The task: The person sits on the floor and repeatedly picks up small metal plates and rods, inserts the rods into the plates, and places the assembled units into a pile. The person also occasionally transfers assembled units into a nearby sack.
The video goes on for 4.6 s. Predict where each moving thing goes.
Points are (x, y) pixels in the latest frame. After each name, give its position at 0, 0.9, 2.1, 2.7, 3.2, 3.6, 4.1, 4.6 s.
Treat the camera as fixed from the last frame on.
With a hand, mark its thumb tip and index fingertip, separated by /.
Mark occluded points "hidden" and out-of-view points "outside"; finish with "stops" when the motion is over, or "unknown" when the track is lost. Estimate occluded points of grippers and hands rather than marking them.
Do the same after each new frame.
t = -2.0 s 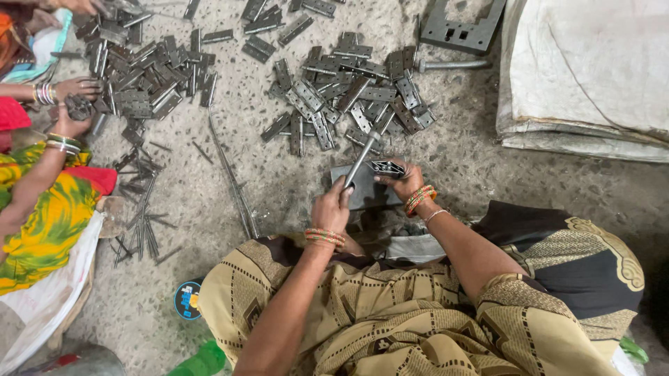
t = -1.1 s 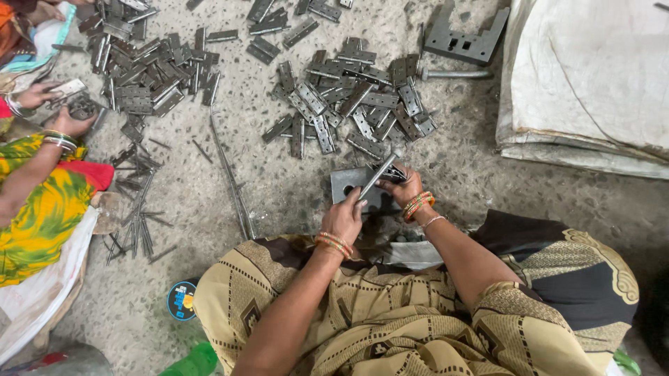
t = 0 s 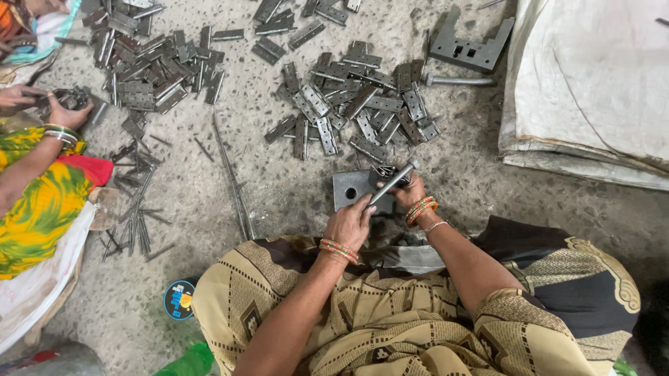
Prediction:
long steel bolt: (389, 185) (290, 182) (284, 198) stops
stack of metal hinges: hidden hidden hidden (367, 148) (366, 158) (366, 165) (367, 149) (375, 177)
left hand: (371, 210)/(371, 196) (304, 184)/(302, 182) (338, 180)/(329, 174) (343, 183)/(340, 173) (364, 145)/(368, 136) (356, 159)/(360, 158) (361, 154)/(359, 142) (368, 187)/(366, 173)
right hand: (374, 179)/(378, 163) (373, 173)/(377, 159) outside (456, 136)/(455, 134) (454, 141)/(454, 135) (450, 142)/(450, 136) (449, 143)/(449, 136) (437, 147)/(439, 141)

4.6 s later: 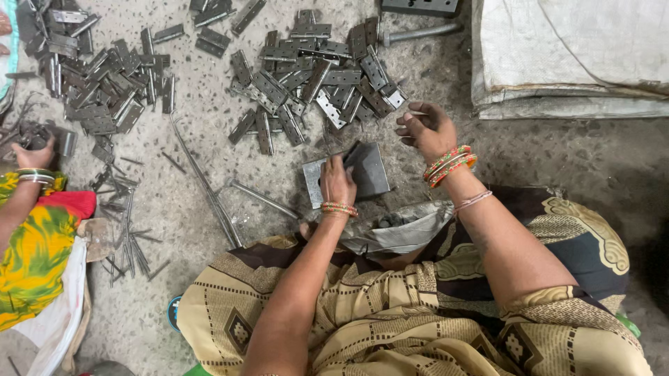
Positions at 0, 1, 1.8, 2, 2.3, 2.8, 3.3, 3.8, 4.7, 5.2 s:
stack of metal hinges: (352, 156) (404, 130) (470, 97) (469, 95) (466, 97) (464, 96) (454, 100) (454, 100) (473, 94) (469, 93)
metal hinge: hidden hidden (373, 71) (371, 70) (378, 72) (372, 93) (360, 86) hidden hidden hidden
metal hinge: hidden hidden hidden hidden hidden hidden hidden hidden (359, 140) (332, 119)
left hand: (347, 167)/(342, 153) (385, 144)/(390, 140) (377, 101)/(367, 99) (384, 77)/(362, 74) (381, 90)/(363, 73) (367, 109)/(365, 91) (351, 95)/(349, 87) (354, 81)/(353, 73) (364, 129)/(356, 122) (344, 125)/(342, 124)
right hand: (407, 114)/(410, 105) (403, 120)/(400, 119) (467, 81)/(469, 76) (465, 82)/(469, 78) (461, 83)/(462, 78) (458, 83)/(459, 78) (452, 84)/(450, 83) (454, 76)/(452, 74) (475, 72)/(477, 67) (471, 73)/(471, 71)

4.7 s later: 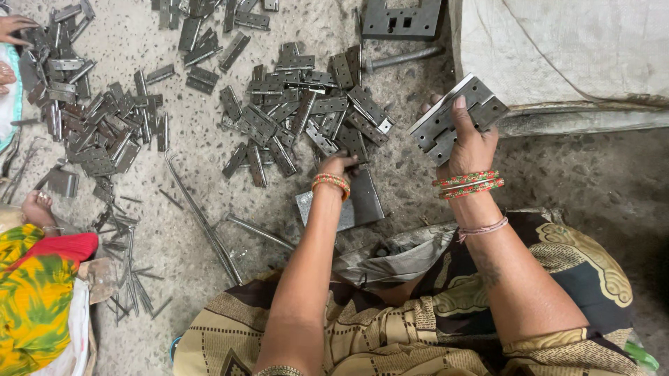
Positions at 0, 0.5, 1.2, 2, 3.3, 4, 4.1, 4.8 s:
stack of metal hinges: (458, 119) (454, 118) (452, 122) (448, 121) (446, 128) (444, 120) stops
metal hinge: (353, 163) (324, 145) (349, 190) (326, 188) hidden hidden hidden hidden
metal hinge: hidden hidden hidden (304, 110) (306, 103) (306, 132) (298, 130) (343, 190)
left hand: (357, 152)/(349, 144) (336, 149)/(334, 149) (345, 205)/(336, 184) (317, 181)/(312, 179) (306, 118)/(298, 101) (309, 144)/(301, 125) (294, 147)/(287, 126) (343, 193)/(332, 182)
right hand: (458, 99)/(460, 92) (454, 99)/(454, 95) (453, 101)/(452, 99) (443, 105)/(452, 99) (432, 118)/(440, 110) (433, 104)/(441, 103) stops

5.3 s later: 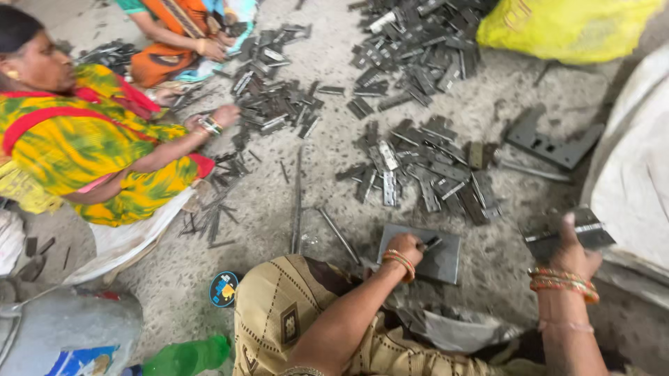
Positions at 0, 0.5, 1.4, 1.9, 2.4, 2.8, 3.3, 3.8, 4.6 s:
stack of metal hinges: (567, 234) (560, 223) (562, 224) (563, 228) (562, 226) (561, 226) (561, 229) (556, 242) (533, 238)
metal hinge: (429, 244) (446, 213) (443, 205) (449, 209) (440, 222) (434, 231) (437, 214) (411, 234) (449, 212)
left hand: (427, 247)/(422, 245) (441, 224)/(441, 221) (431, 217)/(427, 214) (437, 223)/(430, 223) (443, 239)/(434, 247) (440, 244)/(435, 255) (437, 221)/(443, 227) (419, 242)/(409, 254) (437, 211)/(437, 212)
right hand: (569, 213)/(581, 216) (558, 191)/(560, 197) (565, 185)/(565, 189) (564, 188)/(561, 191) (566, 184)/(562, 186) (571, 185)/(564, 185) (572, 190)/(563, 188) (553, 224)/(565, 224) (532, 218)/(534, 225)

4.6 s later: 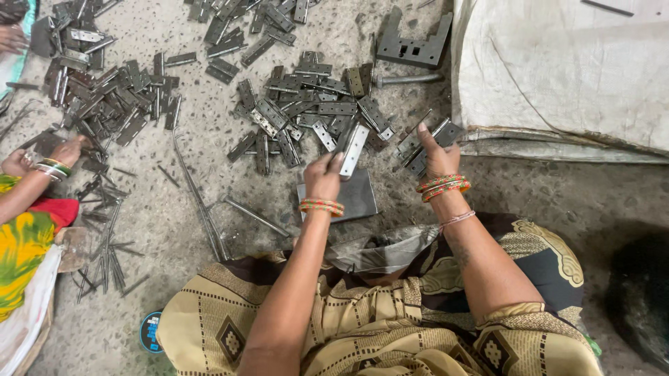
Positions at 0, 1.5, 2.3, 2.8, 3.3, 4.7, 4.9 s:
long steel bolt: (258, 217) (247, 211) (285, 179) (321, 170) (338, 177) (268, 196) (263, 194)
stack of metal hinges: (429, 143) (370, 182) (360, 179) (361, 178) (363, 178) (373, 175) (387, 182)
left hand: (341, 153)/(342, 154) (272, 211)/(272, 217) (302, 204)/(294, 185) (324, 203)/(316, 185) (335, 207)/(329, 192) (286, 204)/(282, 204) (285, 195)/(282, 191)
right hand: (422, 126)/(426, 131) (351, 192)/(357, 175) (345, 191)/(354, 175) (346, 191)/(350, 171) (348, 190)/(353, 174) (355, 178)/(361, 169) (375, 173)/(387, 179)

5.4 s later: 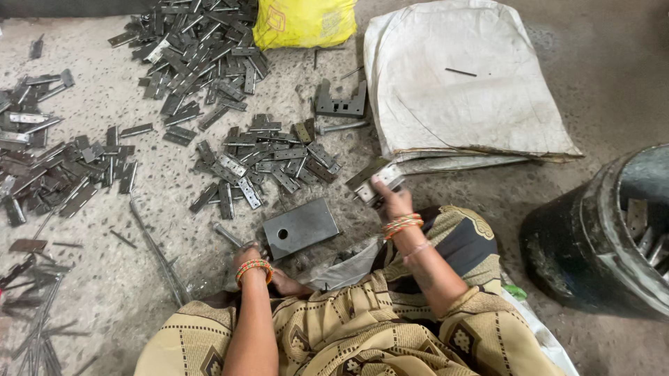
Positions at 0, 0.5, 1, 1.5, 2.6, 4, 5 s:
metal hinge: (284, 181) (284, 181) (284, 181) (284, 181) (267, 179) (333, 195) (356, 181)
left hand: (255, 238)/(257, 240) (261, 228)/(261, 228) (265, 232)/(265, 230) (280, 218)/(277, 217) (272, 183)/(268, 183) (325, 205)/(321, 198) (270, 206)/(265, 208)
right hand: (375, 175)/(377, 171) outside (416, 154)/(412, 143) (356, 168)/(354, 165) (336, 183)/(334, 179) (330, 187)/(328, 193) (345, 170)/(347, 176)

